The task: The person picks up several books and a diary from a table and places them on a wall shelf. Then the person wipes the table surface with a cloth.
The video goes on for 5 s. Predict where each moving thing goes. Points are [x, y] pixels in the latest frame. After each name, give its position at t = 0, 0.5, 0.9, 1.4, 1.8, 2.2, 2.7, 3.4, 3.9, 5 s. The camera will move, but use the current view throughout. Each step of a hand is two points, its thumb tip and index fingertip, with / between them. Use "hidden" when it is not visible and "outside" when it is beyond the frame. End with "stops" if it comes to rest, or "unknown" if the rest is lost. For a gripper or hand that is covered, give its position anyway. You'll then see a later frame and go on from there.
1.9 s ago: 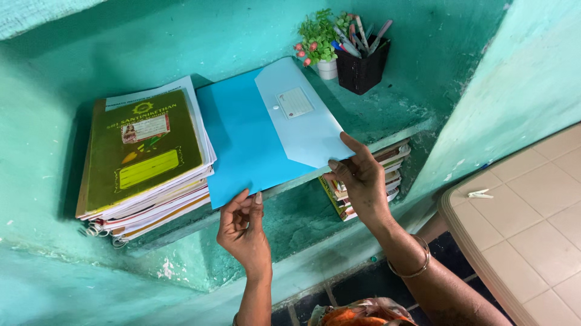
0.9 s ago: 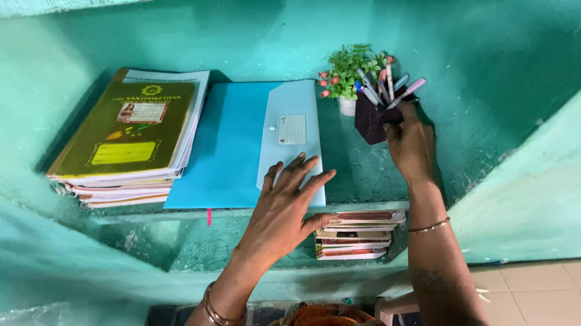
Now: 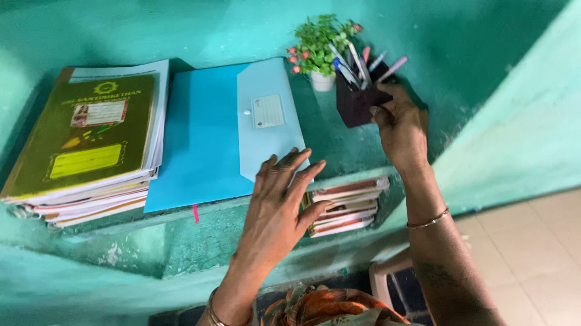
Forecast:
black pen holder with pens: [360, 102] [351, 110] [351, 110] hidden hidden hidden hidden hidden hidden hidden
slim grey-green pen: hidden outside outside outside outside outside outside outside outside [492, 317]
left hand: [330, 206]/[321, 163] [325, 304]/[330, 252] outside outside outside outside outside outside outside [496, 316]/[487, 314]
right hand: [376, 109]/[379, 89] [353, 242]/[363, 219] outside outside outside outside outside outside outside [488, 252]/[487, 247]

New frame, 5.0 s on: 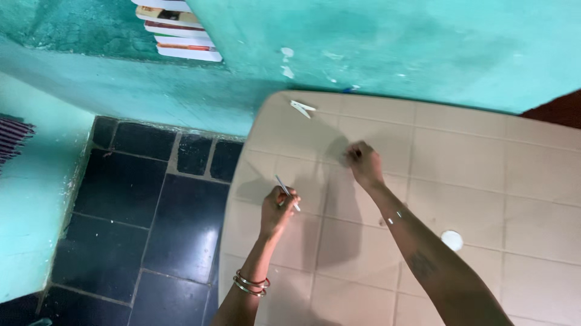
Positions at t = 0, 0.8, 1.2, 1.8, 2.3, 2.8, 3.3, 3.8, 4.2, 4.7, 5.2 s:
white bottle cap: hidden hidden [285, 173] [297, 166] [288, 143] [287, 139] [259, 166] [292, 281] outside outside outside
slim grey-green pen: [288, 194] [284, 144] [277, 161] [285, 156] [290, 142] [291, 136] [250, 157] [285, 250] [297, 298] outside outside
white clothespin: [302, 108] [291, 143] [287, 160] [293, 152] [291, 135] [290, 131] [254, 152] [290, 265] outside outside outside
ballpoint pen with blue cap: [347, 91] [347, 91] [347, 91] [347, 91] [347, 91] [314, 96] [275, 103] [321, 262] outside outside outside
left hand: [296, 196]/[294, 195] [294, 146]/[291, 149] [292, 158]/[293, 157] [301, 150]/[301, 149] [302, 135]/[299, 130] [301, 131]/[299, 125] [262, 150]/[261, 144] [298, 259]/[299, 254] outside/[320, 322] outside outside
right hand: [348, 155]/[350, 149] [299, 160]/[295, 151] [315, 154]/[314, 147] [312, 152]/[320, 142] [347, 85]/[362, 87] [343, 79]/[346, 84] [304, 85]/[305, 86] [310, 231]/[302, 232] [343, 289]/[321, 289] outside outside

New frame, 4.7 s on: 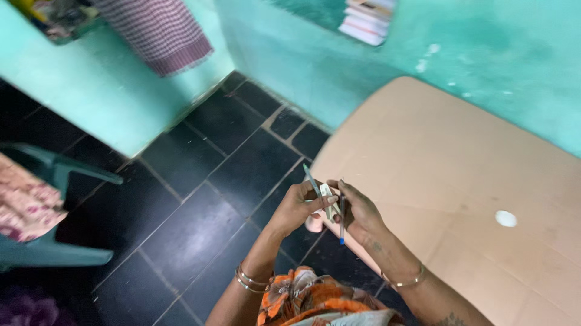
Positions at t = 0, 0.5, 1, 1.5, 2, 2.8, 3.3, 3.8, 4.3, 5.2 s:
white bottle cap: [297, 192] [209, 175] [240, 113] [266, 62] [287, 20] [318, 22] [333, 22] hidden hidden outside
slim grey-green pen: [314, 185] [206, 162] [231, 105] [295, 46] outside outside hidden hidden hidden hidden
white clothespin: [329, 198] [212, 160] [245, 101] [272, 54] [294, 15] hidden hidden hidden hidden hidden
ballpoint pen with blue cap: [342, 217] [236, 177] [238, 96] [317, 28] outside outside outside outside hidden hidden
left hand: [333, 196]/[332, 193] [208, 154]/[216, 155] [233, 114]/[231, 118] [273, 42]/[282, 47] outside/[303, 15] [343, 12]/[346, 20] [342, 9]/[345, 14] outside outside outside
right hand: [343, 182]/[329, 186] [231, 149]/[225, 156] [227, 84]/[227, 94] [317, 22]/[310, 24] outside outside outside outside outside outside

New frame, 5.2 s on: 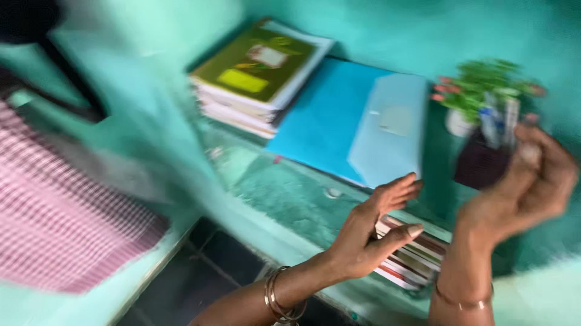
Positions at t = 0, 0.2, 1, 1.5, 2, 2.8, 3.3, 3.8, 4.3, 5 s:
left hand: [418, 232]/[408, 176] [340, 215]/[327, 168] outside outside unknown
right hand: [528, 147]/[526, 136] [431, 166]/[430, 148] outside outside unknown

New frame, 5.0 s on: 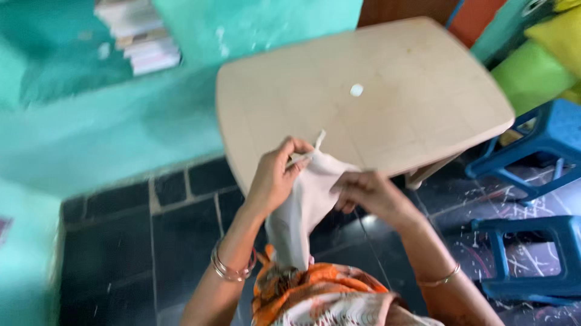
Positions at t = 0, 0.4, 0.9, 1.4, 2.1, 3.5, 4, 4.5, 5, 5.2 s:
light grey wiping cloth: [307, 199] [357, 96] [380, 75] [374, 91] [360, 88] [340, 104] [353, 94] [445, 28] [431, 47] [439, 33]
left hand: [311, 159]/[310, 150] [375, 164]/[380, 152] [341, 80]/[344, 93] [335, 95]/[312, 78] [335, 133]/[332, 129] [306, 161]/[282, 139] [329, 123]/[310, 109] [387, 95]/[380, 89] [380, 100]/[363, 86] [384, 99]/[366, 86]
right hand: [337, 191]/[331, 191] [384, 129]/[363, 126] [394, 73]/[374, 76] [389, 88]/[384, 77] [375, 126]/[374, 120] [354, 124]/[358, 109] [349, 129]/[348, 112] [434, 74]/[440, 56] [411, 93]/[406, 83] [416, 67]/[415, 56]

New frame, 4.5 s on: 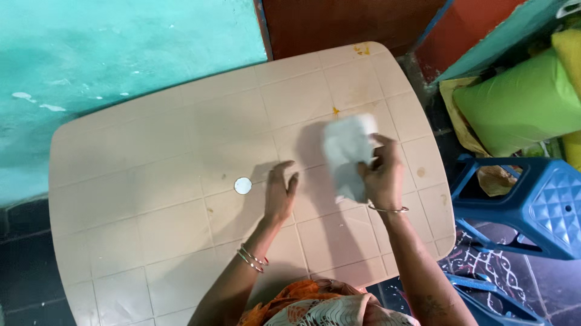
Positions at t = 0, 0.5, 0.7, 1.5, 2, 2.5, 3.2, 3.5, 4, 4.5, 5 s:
light grey wiping cloth: [350, 154] [353, 135] [389, 85] [368, 59] [400, 52] [398, 46] [370, 69] [312, 102] [412, 113] [383, 168] [335, 233]
left hand: [297, 178]/[291, 164] [294, 174]/[272, 152] [298, 175]/[276, 153] [303, 170]/[282, 150] [303, 168]/[281, 147] [305, 169]/[284, 147] [310, 170]/[288, 145] [308, 171]/[288, 145] [301, 170]/[285, 148] [290, 170]/[285, 151] [298, 196]/[283, 173]
right hand: [358, 168]/[371, 141] [345, 154]/[341, 139] [365, 101]/[367, 83] [361, 71]/[356, 61] [405, 44]/[396, 40] [390, 59]/[387, 52] [354, 76]/[355, 64] [300, 113]/[297, 100] [395, 115]/[403, 108] [374, 180]/[383, 173] [333, 247]/[335, 232]

